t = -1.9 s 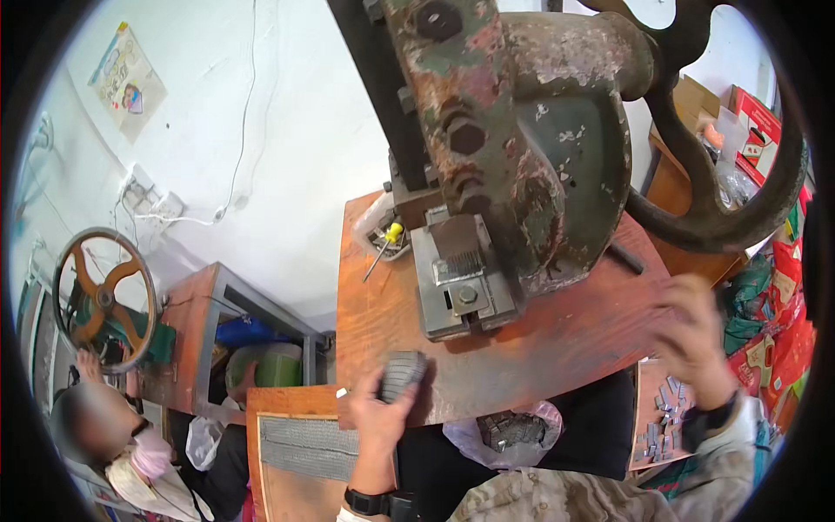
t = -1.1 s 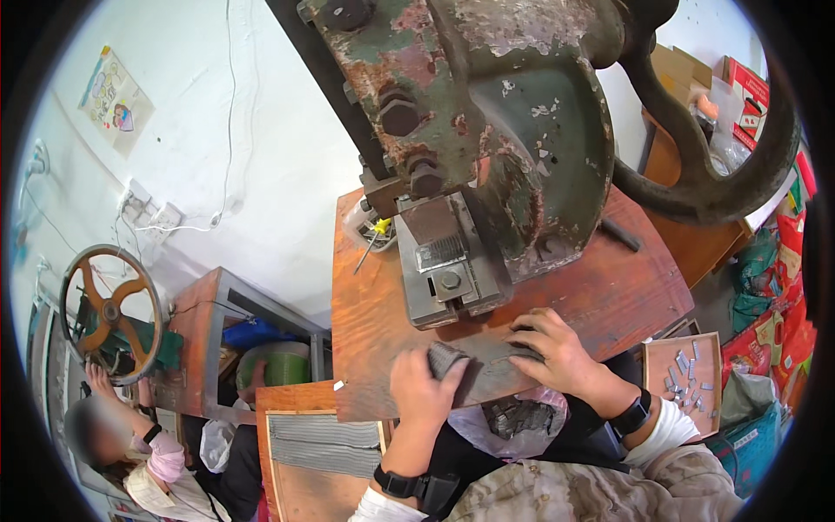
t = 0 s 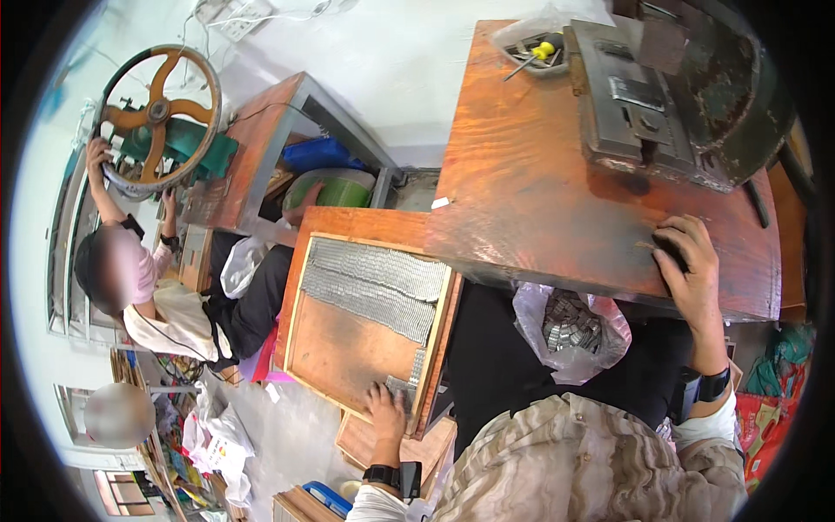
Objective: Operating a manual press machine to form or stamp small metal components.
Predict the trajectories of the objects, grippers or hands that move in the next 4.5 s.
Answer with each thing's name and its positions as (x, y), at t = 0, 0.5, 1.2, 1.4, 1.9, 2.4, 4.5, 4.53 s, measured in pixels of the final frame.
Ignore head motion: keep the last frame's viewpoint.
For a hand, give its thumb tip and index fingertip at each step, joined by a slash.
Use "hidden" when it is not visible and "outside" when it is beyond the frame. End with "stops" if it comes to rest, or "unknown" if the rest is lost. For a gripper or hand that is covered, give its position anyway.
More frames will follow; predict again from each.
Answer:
bundle of small metal strips: (401, 393) (402, 399) (377, 382) (379, 385) (368, 366) (340, 267) (413, 86) (454, 82)
left hand: (393, 395)/(377, 384) (412, 408)/(398, 394) (415, 381)/(406, 369) (422, 387)/(410, 375) (410, 372)/(394, 354) (601, 235)/(598, 184) (304, 312)/(300, 309) (304, 306)/(300, 300)
right hand: (661, 255)/(663, 235) (509, 367)/(486, 366) (416, 381)/(412, 377) (402, 376)/(394, 373) (416, 356)/(407, 347) (606, 242)/(604, 198) (587, 254)/(586, 209) (586, 255)/(584, 211)

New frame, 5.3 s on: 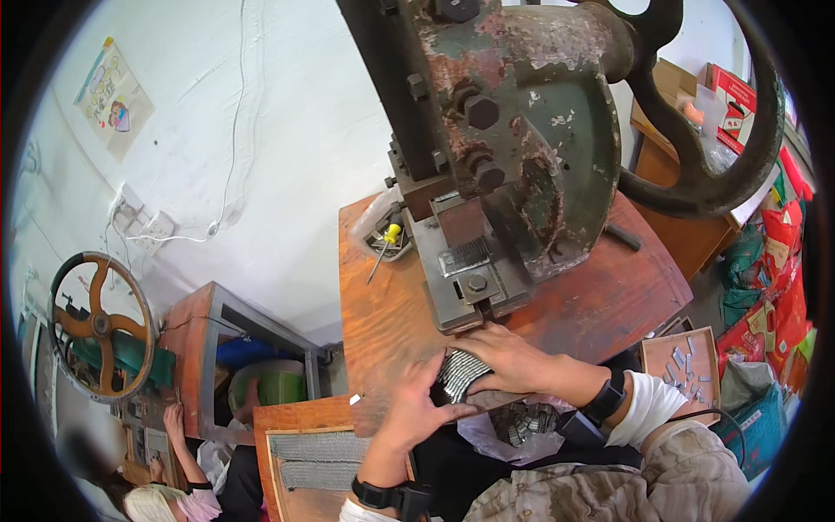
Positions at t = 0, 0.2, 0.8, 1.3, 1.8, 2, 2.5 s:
bundle of small metal strips: (461, 375) (464, 368) (457, 366) (462, 370) (435, 277) (437, 252) (449, 264)
left hand: (464, 397)/(444, 354) (464, 393)/(446, 353) (462, 391)/(444, 350) (465, 388)/(445, 354) (445, 290)/(413, 274) (457, 245)/(429, 239) (427, 262)/(424, 238)
right hand: (476, 393)/(453, 343) (486, 389)/(481, 322) (475, 386)/(455, 341) (476, 383)/(457, 343) (513, 386)/(502, 361) (511, 389)/(499, 365) (490, 298)/(500, 267)

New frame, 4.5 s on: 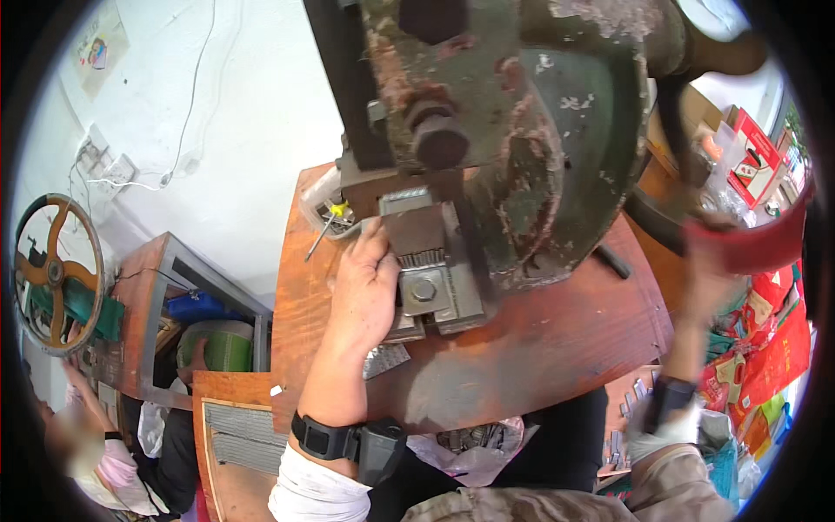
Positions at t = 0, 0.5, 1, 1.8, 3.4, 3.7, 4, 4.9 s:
bundle of small metal strips: (417, 257) (418, 237) (343, 318) (469, 387) (471, 390) (492, 383) (388, 432) hidden
left hand: (399, 262)/(410, 233) (439, 248)/(400, 215) (363, 333)/(342, 308) (478, 404)/(448, 360) (480, 405)/(409, 345) (492, 396)/(474, 357) (356, 412)/(409, 410) (403, 426)/(396, 408)

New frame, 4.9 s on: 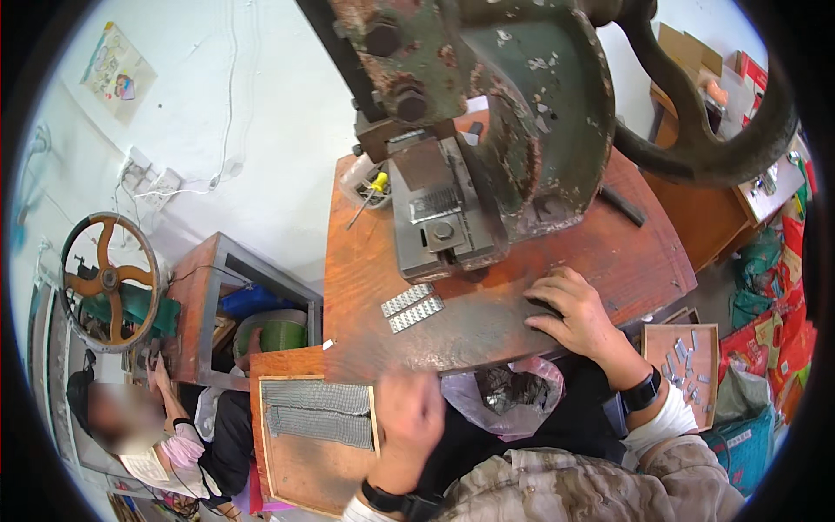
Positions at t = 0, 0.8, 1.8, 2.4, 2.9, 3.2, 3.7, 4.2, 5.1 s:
flat studded metal strip: (416, 313) (420, 306) hidden hidden hidden hidden (312, 482) (291, 446) (280, 434)
left hand: (435, 378)/(427, 359) (415, 309)/(411, 297) unknown
right hand: (529, 324)/(532, 294) (527, 315)/(528, 292) (482, 297)/(489, 285) (482, 295)/(489, 283) (490, 298)/(497, 286) (518, 296)/(519, 293) (558, 284)/(556, 275) (581, 269)/(579, 262) (590, 270)/(585, 264)

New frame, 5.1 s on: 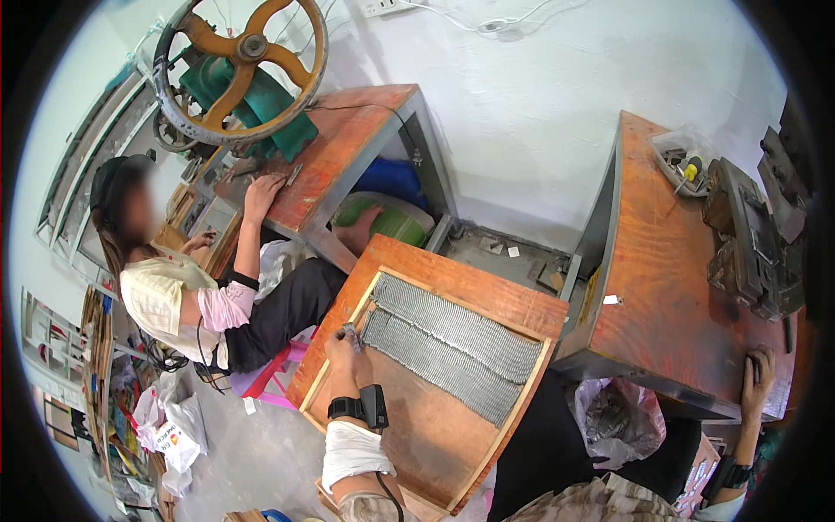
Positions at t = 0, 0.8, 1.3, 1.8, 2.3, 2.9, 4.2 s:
bundle of small metal strips: (370, 326) (370, 326) (368, 325) (370, 319) (356, 339) (718, 350) (715, 346)
left hand: (351, 330)/(350, 329) (358, 324)/(355, 322) (373, 327)/(360, 315) (369, 335)/(360, 316) (362, 350)/(346, 342) (682, 363)/(694, 323) (678, 361)/(695, 320)
right hand: (753, 364)/(754, 358) (753, 369)/(754, 364) (753, 370)/(754, 365) (752, 370)/(753, 364) (748, 373)/(751, 367) (723, 377)/(737, 352) (694, 363)/(704, 325)

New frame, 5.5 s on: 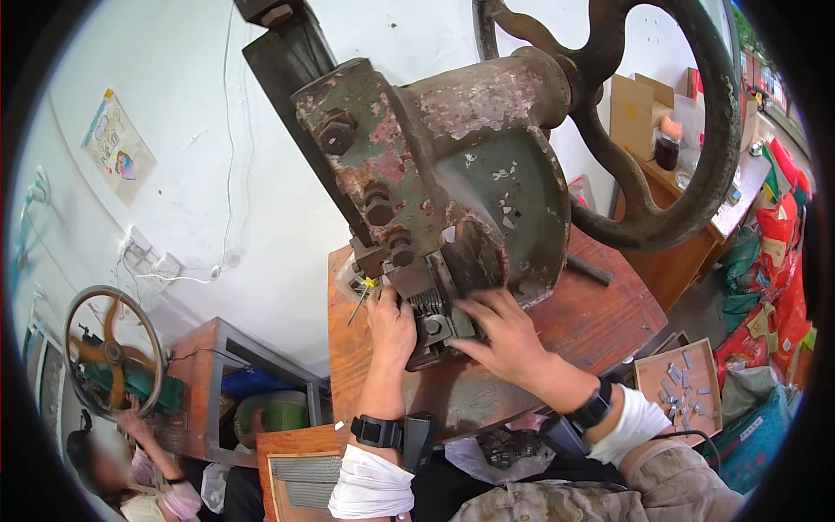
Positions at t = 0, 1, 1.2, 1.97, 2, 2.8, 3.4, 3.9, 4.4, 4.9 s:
bundle of small metal strips: (425, 304) (433, 297) (431, 298) (425, 303) (426, 303) (430, 301) (422, 284) (427, 276) (430, 273) (441, 281)
left hand: (403, 304)/(398, 286) (408, 297)/(404, 275) (409, 298)/(406, 277) (414, 298)/(408, 276) (414, 298)/(409, 276) (416, 296)/(411, 273) (421, 290)/(415, 267) (430, 287)/(425, 268) (430, 286)/(423, 265) (430, 291)/(425, 262)
right hand: (458, 345)/(462, 310) (432, 315)/(443, 270) (425, 318)/(443, 270) (427, 318)/(424, 295) (428, 316)/(425, 294) (436, 311)/(434, 290) (444, 302)/(437, 287) (447, 300)/(438, 286) (447, 296)/(443, 280) (450, 296)/(444, 277)

